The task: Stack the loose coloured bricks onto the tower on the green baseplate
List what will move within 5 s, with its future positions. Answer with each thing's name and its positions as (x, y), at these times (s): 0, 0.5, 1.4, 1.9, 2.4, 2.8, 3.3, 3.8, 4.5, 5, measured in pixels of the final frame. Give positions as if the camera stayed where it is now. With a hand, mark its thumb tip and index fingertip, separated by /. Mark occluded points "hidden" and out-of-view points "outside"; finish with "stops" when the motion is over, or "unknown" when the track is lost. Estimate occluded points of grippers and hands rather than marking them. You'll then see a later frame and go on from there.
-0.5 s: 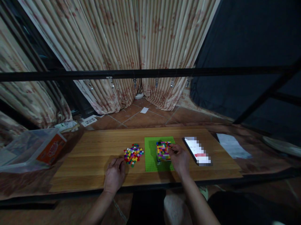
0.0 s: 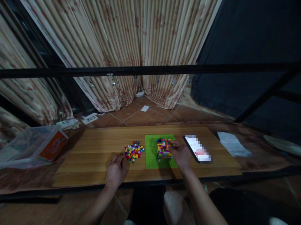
small light green brick: hidden hidden hidden (159, 153) (165, 155) (166, 155) (170, 155) stops
right hand: (169, 146)/(169, 143) (163, 153)/(160, 149) (140, 165)/(135, 164) (163, 156)/(159, 154) (168, 157)/(166, 155) (169, 158)/(167, 157) (172, 156)/(170, 155) (172, 156)/(170, 155) (172, 158)/(169, 156) (171, 159)/(168, 157)

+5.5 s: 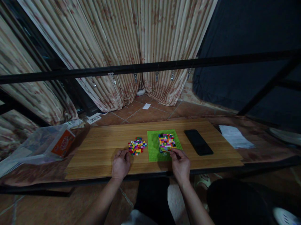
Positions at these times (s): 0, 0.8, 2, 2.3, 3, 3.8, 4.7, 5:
small light green brick: (170, 149) (172, 142) (172, 139) (173, 139) hidden hidden hidden hidden
right hand: (172, 152)/(170, 151) (174, 143)/(171, 142) (173, 140)/(172, 139) (173, 140)/(172, 139) (177, 146)/(176, 145) (138, 155)/(135, 156) (171, 144)/(169, 143) (175, 141)/(172, 141)

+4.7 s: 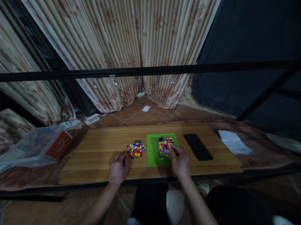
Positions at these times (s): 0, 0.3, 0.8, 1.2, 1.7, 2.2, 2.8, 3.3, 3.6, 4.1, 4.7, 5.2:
right hand: (171, 148)/(169, 147) (175, 145)/(172, 145) (175, 146)/(172, 144) (175, 145)/(173, 143) (175, 146)/(173, 143) (179, 147)/(178, 145) (189, 147)/(204, 145) (189, 147)/(202, 143) (189, 146)/(201, 143) unknown

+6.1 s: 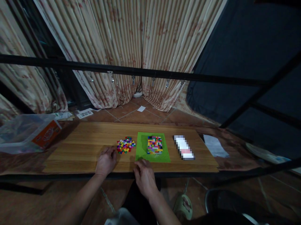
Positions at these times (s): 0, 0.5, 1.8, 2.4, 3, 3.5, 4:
small toy brick: hidden hidden hidden (154, 149) (163, 144) stops
right hand: (137, 169)/(133, 165) (137, 166)/(134, 166) (137, 156)/(133, 153) (156, 154)/(153, 150) (164, 144)/(162, 143) stops

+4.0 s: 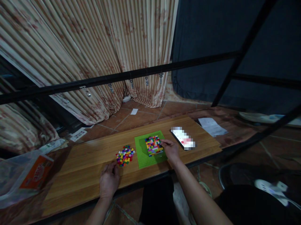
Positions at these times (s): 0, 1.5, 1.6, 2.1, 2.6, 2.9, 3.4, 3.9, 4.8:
left hand: (116, 167)/(117, 164) (116, 168)/(119, 165) (118, 169)/(121, 164) (128, 164)/(128, 160) (128, 161)/(129, 158) (129, 161)/(129, 157) (131, 159)/(132, 157) (144, 149)/(145, 148) (146, 148)/(147, 146)
right hand: (161, 142)/(159, 141) (170, 148)/(167, 147) stops

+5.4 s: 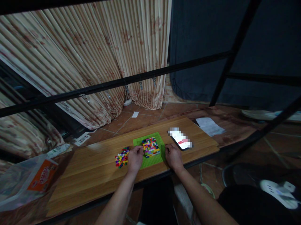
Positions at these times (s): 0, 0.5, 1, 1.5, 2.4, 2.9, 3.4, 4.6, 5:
left hand: (143, 148)/(144, 148) (143, 148)/(144, 148) (143, 149)/(146, 149) (144, 146)/(145, 149) (131, 164)/(135, 159) (133, 162)/(135, 159) (133, 162)/(135, 159) (136, 161)/(137, 157) (144, 149)/(146, 148)

